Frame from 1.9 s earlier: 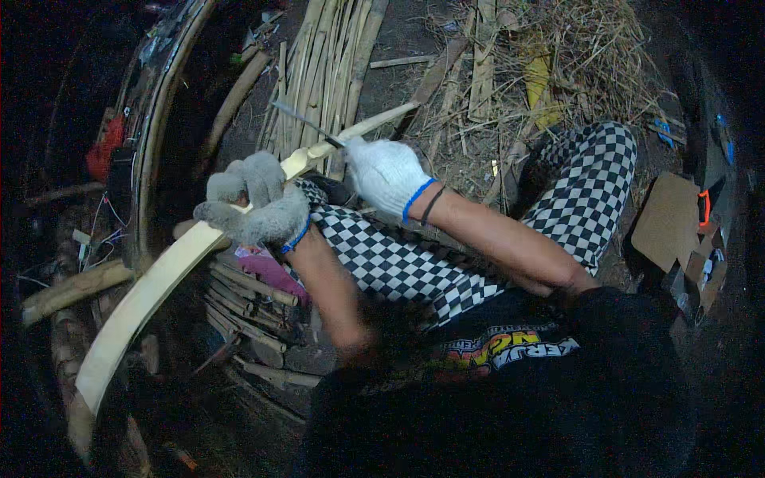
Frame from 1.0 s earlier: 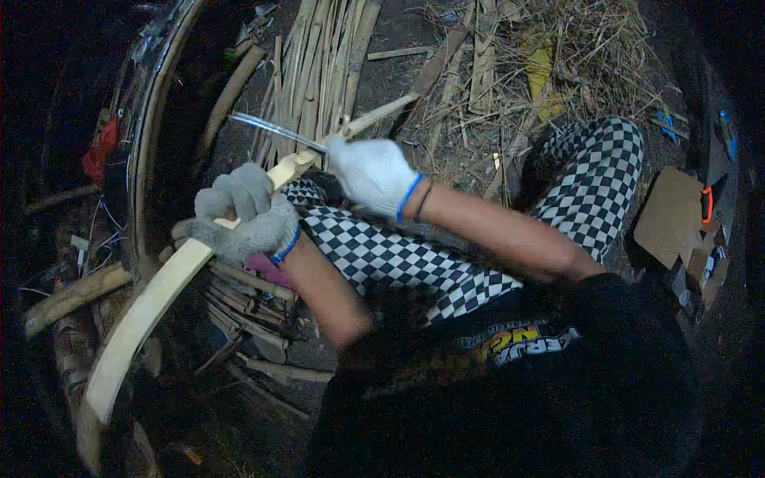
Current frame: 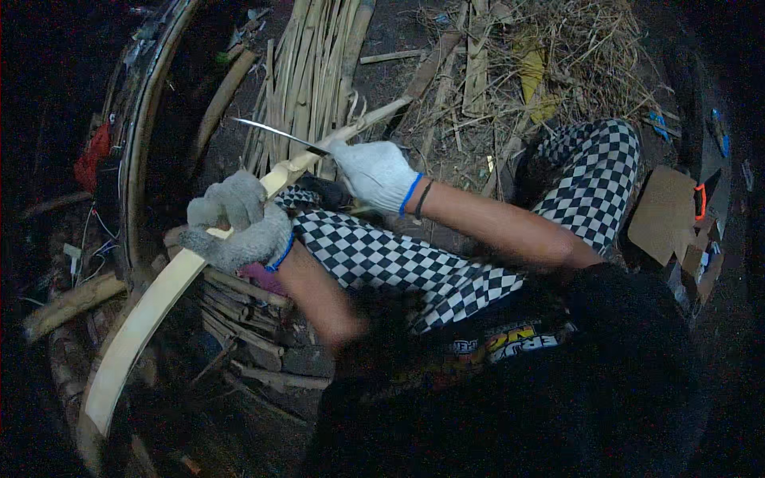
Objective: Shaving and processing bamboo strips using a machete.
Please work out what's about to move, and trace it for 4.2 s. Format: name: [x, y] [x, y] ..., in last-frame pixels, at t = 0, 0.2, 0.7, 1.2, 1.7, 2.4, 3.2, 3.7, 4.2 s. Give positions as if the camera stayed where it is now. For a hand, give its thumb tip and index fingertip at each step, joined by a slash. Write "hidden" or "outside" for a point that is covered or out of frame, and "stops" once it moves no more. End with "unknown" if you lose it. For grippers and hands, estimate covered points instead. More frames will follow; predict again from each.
long pale bamboo strip: [283, 174] [277, 177] [274, 180] [276, 175] [272, 175] [254, 137] [269, 141] [278, 137] [257, 155]
machete with black handle: [294, 139] [345, 117] [314, 136] [382, 115] [410, 145] [386, 86] [280, 84] [287, 103] [302, 122]
left hand: [176, 238]/[225, 230] [182, 236]/[224, 226] [172, 246]/[212, 239] [174, 236]/[220, 227] [176, 261]/[192, 215] [136, 176]/[185, 125] [174, 149]/[207, 139] [178, 159]/[191, 144] [147, 204]/[186, 179]
right hand: [350, 164]/[344, 146] [380, 144]/[379, 136] [364, 158]/[356, 141] [413, 137]/[413, 132] [438, 159]/[443, 157] [430, 129]/[434, 124] [340, 131]/[348, 122] [342, 142]/[350, 131] [336, 150]/[337, 140]

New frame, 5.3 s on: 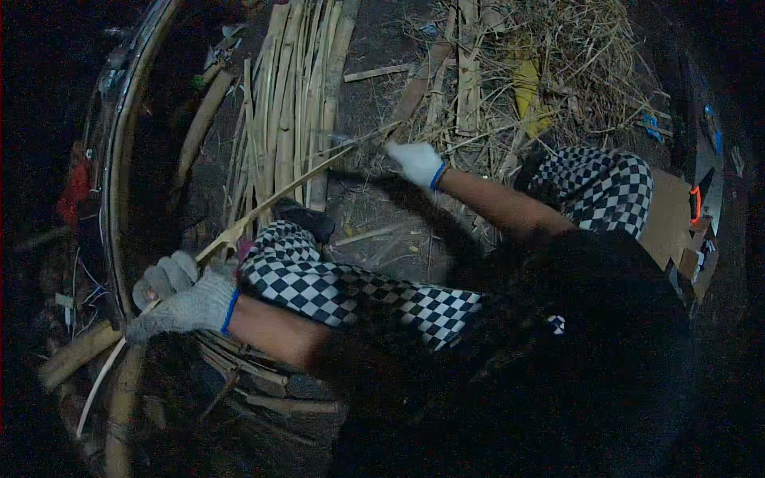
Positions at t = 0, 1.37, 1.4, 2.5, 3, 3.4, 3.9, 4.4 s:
long pale bamboo strip: [237, 229] [252, 210] [251, 218] [247, 227] [238, 236] [228, 248] [242, 220] [256, 210]
machete with black handle: [356, 141] [328, 136] [324, 144] [386, 124] [359, 141] [367, 144] [351, 142] [342, 139]
left hand: [127, 326]/[159, 286] [132, 313]/[170, 269] [130, 312]/[165, 270] [149, 297]/[172, 267] [134, 322]/[160, 292] [138, 311]/[163, 287] [130, 318]/[153, 273] [137, 332]/[166, 284]
right hand: [404, 155]/[404, 149] [351, 175]/[354, 165] [350, 177]/[352, 165] [402, 145]/[405, 141] [388, 159]/[388, 154] [415, 154]/[418, 155] [378, 165]/[385, 162] [354, 179]/[363, 178]

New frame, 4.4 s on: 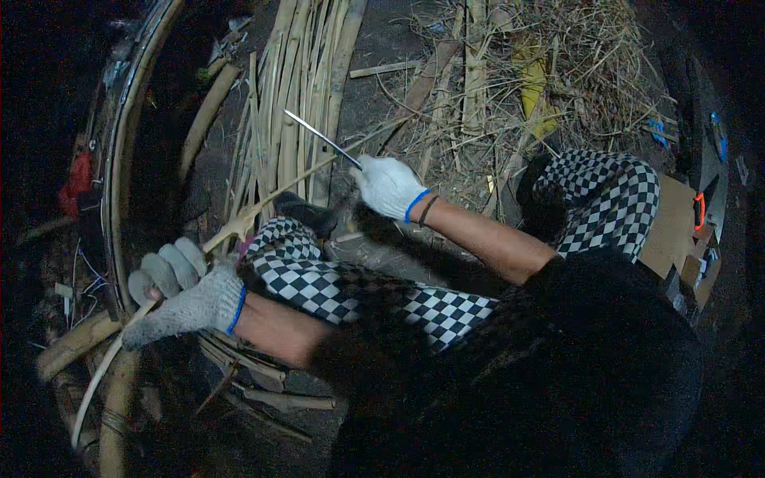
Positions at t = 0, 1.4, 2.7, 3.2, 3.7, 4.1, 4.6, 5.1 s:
long pale bamboo strip: [240, 222] [243, 221] [233, 241] [242, 237] [235, 234] [243, 244] [227, 270] [245, 182]
machete with black handle: [329, 143] [363, 130] [364, 135] [309, 159] [328, 147] [402, 121] [413, 123] [418, 133]
left hand: [127, 354]/[152, 304] [119, 328]/[145, 288] [124, 370]/[158, 329] [105, 334]/[158, 319] [107, 333]/[145, 322] [131, 318]/[162, 311] [140, 337]/[163, 332] [155, 311]/[163, 294]
right hand: [341, 185]/[351, 184] [366, 168]/[369, 165] [389, 156]/[390, 153] [350, 195]/[360, 189] [381, 168]/[383, 162] [424, 140]/[425, 137] [435, 137]/[436, 135] [430, 35]/[416, 42]

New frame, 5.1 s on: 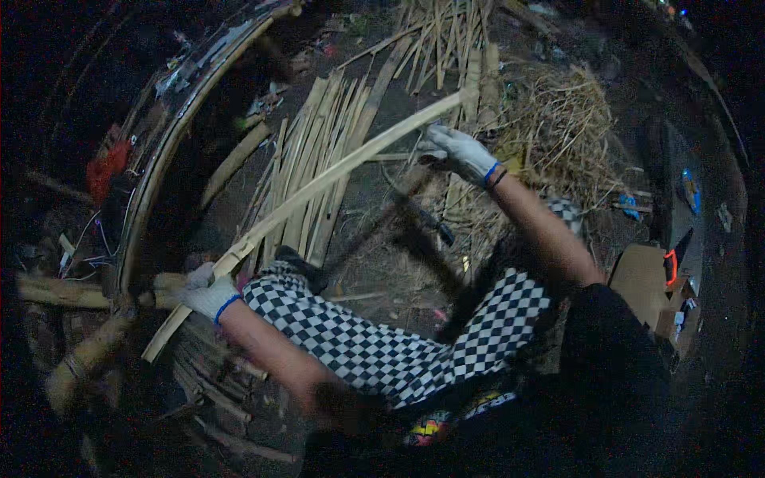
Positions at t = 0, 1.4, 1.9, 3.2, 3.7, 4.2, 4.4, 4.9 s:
long pale bamboo strip: [287, 208] [318, 187] [272, 204] [245, 229] [251, 233] [269, 230] stops
machete with black handle: [418, 212] [418, 212] [418, 212] [399, 158] [365, 200] [293, 210] [270, 211] [331, 195]
left hand: [175, 283]/[187, 274] [188, 281]/[188, 284] [180, 277]/[190, 268] [184, 233]/[187, 226] [189, 231]/[195, 224] [202, 223]/[212, 216] [192, 235]/[201, 230] [195, 232]/[204, 234]
right hand: [432, 131]/[424, 135] [477, 92]/[480, 96] [466, 139]/[480, 118] [423, 176]/[428, 171] [381, 221]/[382, 219] [325, 249]/[331, 236] [319, 256]/[324, 241] [355, 223]/[356, 219]

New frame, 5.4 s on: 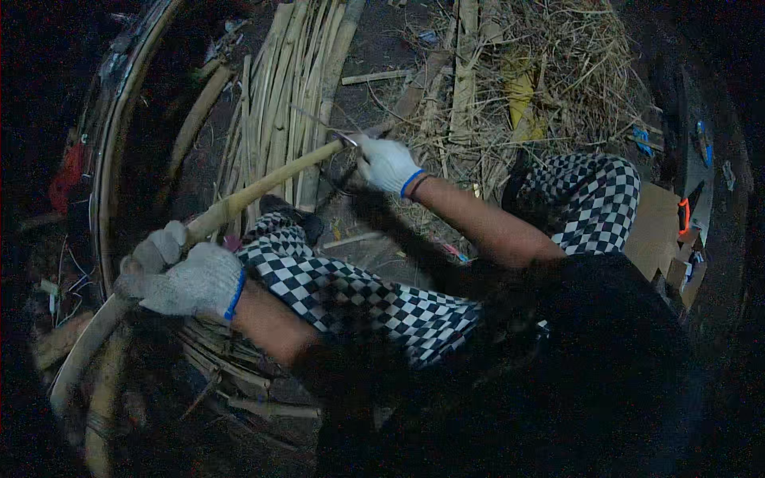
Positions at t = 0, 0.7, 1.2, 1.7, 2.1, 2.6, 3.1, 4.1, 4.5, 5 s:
long pale bamboo strip: [215, 216] [215, 228] [228, 211] [229, 213] [232, 211] [232, 208] [234, 204] [300, 123] [321, 92] [352, 48]
machete with black handle: [330, 129] [368, 127] [302, 157] [302, 170] [371, 140] [392, 118] [419, 128] outside outside outside
left hand: [120, 268]/[145, 263] [120, 295]/[140, 285] [125, 279]/[151, 277] [124, 273]/[158, 274] [126, 275]/[152, 270] [126, 263]/[152, 262] [123, 265]/[155, 270] [146, 252]/[154, 209] [150, 210]/[178, 186] [257, 131]/[242, 130]
right hand: [366, 155]/[368, 145] [394, 152]/[397, 144] [343, 181]/[350, 171] [359, 182]/[359, 173] [406, 159]/[408, 154] [427, 144]/[429, 139] [445, 149]/[448, 148] [493, 17]/[482, 27] [496, 3]/[476, 10] outside/[496, 3]

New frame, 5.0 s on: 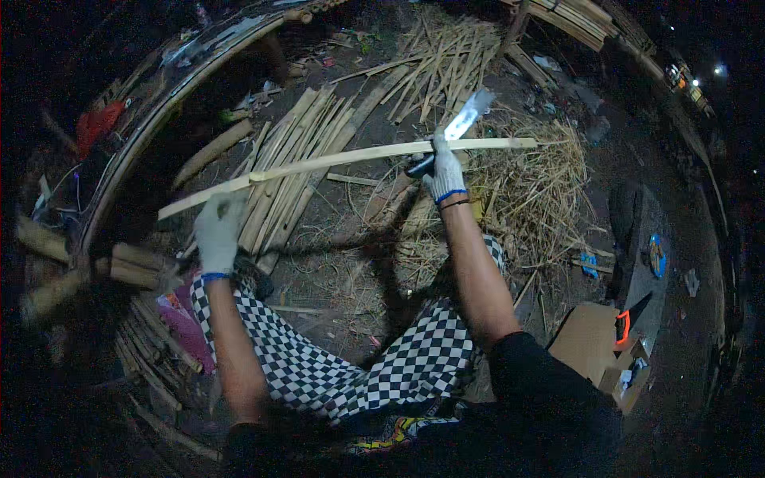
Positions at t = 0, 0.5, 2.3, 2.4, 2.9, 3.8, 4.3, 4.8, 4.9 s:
long pale bamboo strip: [311, 165] [308, 185] [247, 145] [247, 144] [231, 148] [216, 171] [223, 173] [209, 214] [210, 220]
machete with black handle: [458, 127] [418, 117] [421, 139] [420, 138] [416, 139] [406, 141] [399, 142] [285, 211] [278, 210]
left hand: [239, 200]/[231, 195] [295, 201]/[288, 182] [255, 137]/[257, 145] [260, 140]/[260, 146] [204, 115]/[211, 112] [120, 150]/[152, 119] [123, 145]/[169, 117] [136, 174]/[164, 197] [144, 180]/[170, 203]
right hand: [437, 132]/[429, 140] [400, 134]/[388, 143] [404, 134]/[400, 141] [403, 135]/[398, 143] [398, 141]/[395, 147] [388, 148]/[385, 154] [384, 152]/[381, 161] [320, 240]/[318, 221] [307, 251]/[313, 243]

